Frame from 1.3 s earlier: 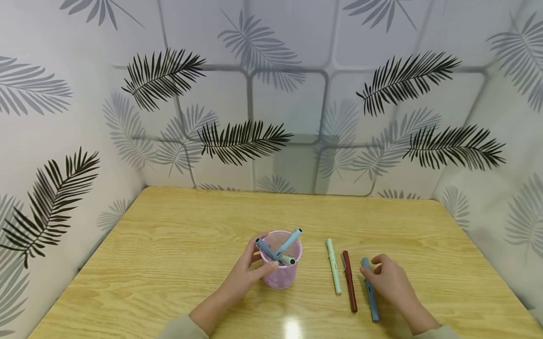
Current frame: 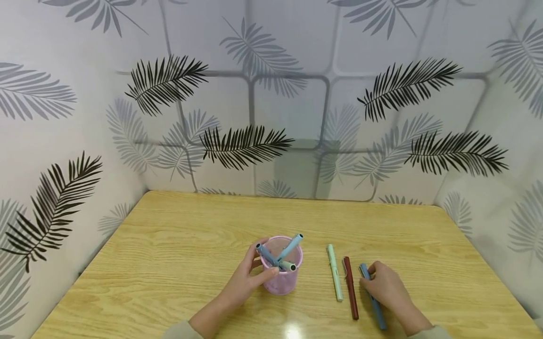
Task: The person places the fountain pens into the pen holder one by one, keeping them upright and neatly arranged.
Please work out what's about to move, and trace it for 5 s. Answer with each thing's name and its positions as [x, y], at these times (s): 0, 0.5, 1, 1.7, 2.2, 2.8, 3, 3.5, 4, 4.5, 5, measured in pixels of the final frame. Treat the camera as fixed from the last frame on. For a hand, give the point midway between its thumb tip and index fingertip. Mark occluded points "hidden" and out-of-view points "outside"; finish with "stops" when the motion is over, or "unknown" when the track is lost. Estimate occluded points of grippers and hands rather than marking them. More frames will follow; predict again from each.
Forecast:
dark blue fountain pen: [373, 297] [374, 295] [371, 290] [369, 283] [361, 278] [349, 271] [343, 270] [334, 259] [326, 246] [318, 237] [314, 236]
right hand: [359, 269] [361, 267] [360, 261] [359, 254] [352, 249] [342, 244] [338, 245] [330, 237] [327, 227] [322, 223] [318, 225]

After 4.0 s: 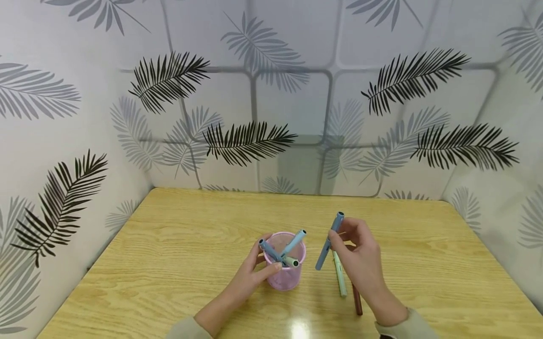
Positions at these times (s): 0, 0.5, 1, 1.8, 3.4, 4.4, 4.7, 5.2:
dark blue fountain pen: [329, 242] [321, 233] [317, 232] [289, 247] stops
right hand: [330, 224] [325, 219] [321, 221] [313, 233] [333, 234] [348, 240] [349, 245] [350, 252]

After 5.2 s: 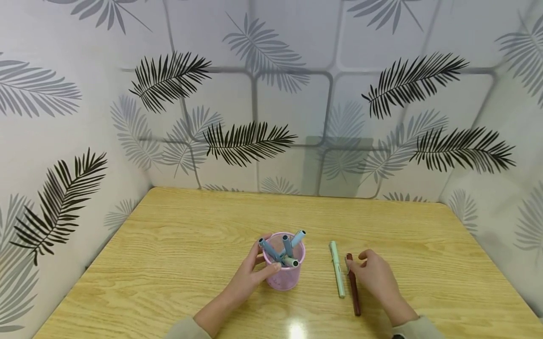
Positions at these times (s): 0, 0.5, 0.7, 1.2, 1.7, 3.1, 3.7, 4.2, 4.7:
dark red fountain pen: [353, 284] [352, 283] [353, 283] [357, 284] [360, 289] [360, 268] [350, 256] [344, 249] [336, 239]
right hand: [348, 253] [348, 258] [347, 260] [349, 262] [350, 264] [349, 243] [343, 236] [339, 232] [336, 229]

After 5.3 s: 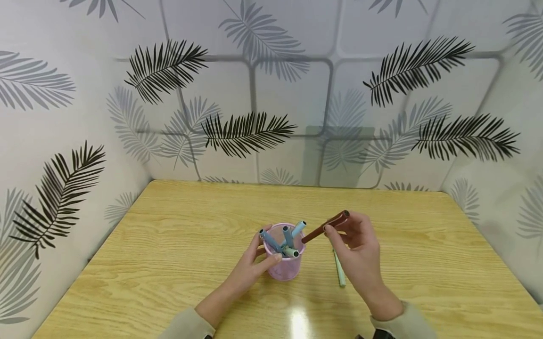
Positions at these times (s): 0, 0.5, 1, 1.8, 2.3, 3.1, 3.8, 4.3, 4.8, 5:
dark red fountain pen: [324, 228] [312, 235] [308, 236] [299, 239] stops
right hand: [328, 219] [318, 225] [316, 223] [314, 230] [316, 231] [325, 232] [330, 233] [333, 240] stops

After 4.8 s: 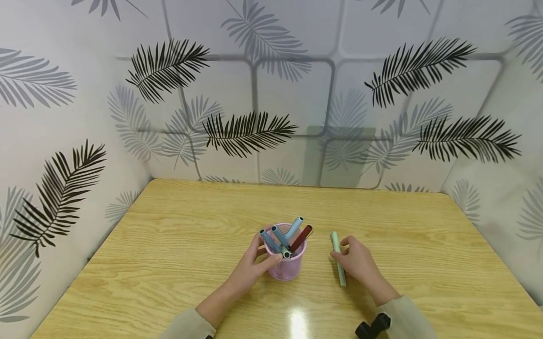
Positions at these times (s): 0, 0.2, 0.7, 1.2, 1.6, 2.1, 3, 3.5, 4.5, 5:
light green fountain pen: [339, 259] [339, 259] [339, 260] [341, 257] [340, 250] [340, 245] [339, 233] [337, 230] [318, 231] [310, 235]
right hand: [332, 243] [332, 244] [332, 247] [335, 243] [335, 235] [335, 230] [335, 223] [333, 223] [318, 225] [312, 229]

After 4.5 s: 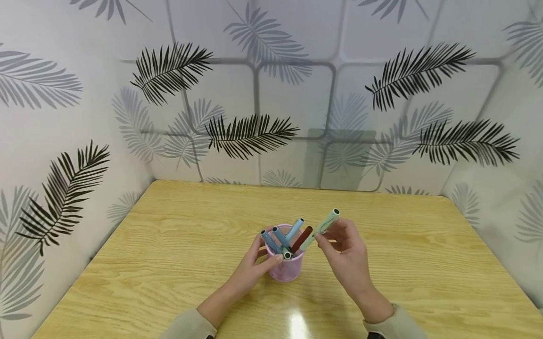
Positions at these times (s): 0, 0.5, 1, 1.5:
light green fountain pen: [318, 232] [311, 236] [290, 242] [290, 242]
right hand: [318, 226] [312, 230] [311, 234] [313, 237]

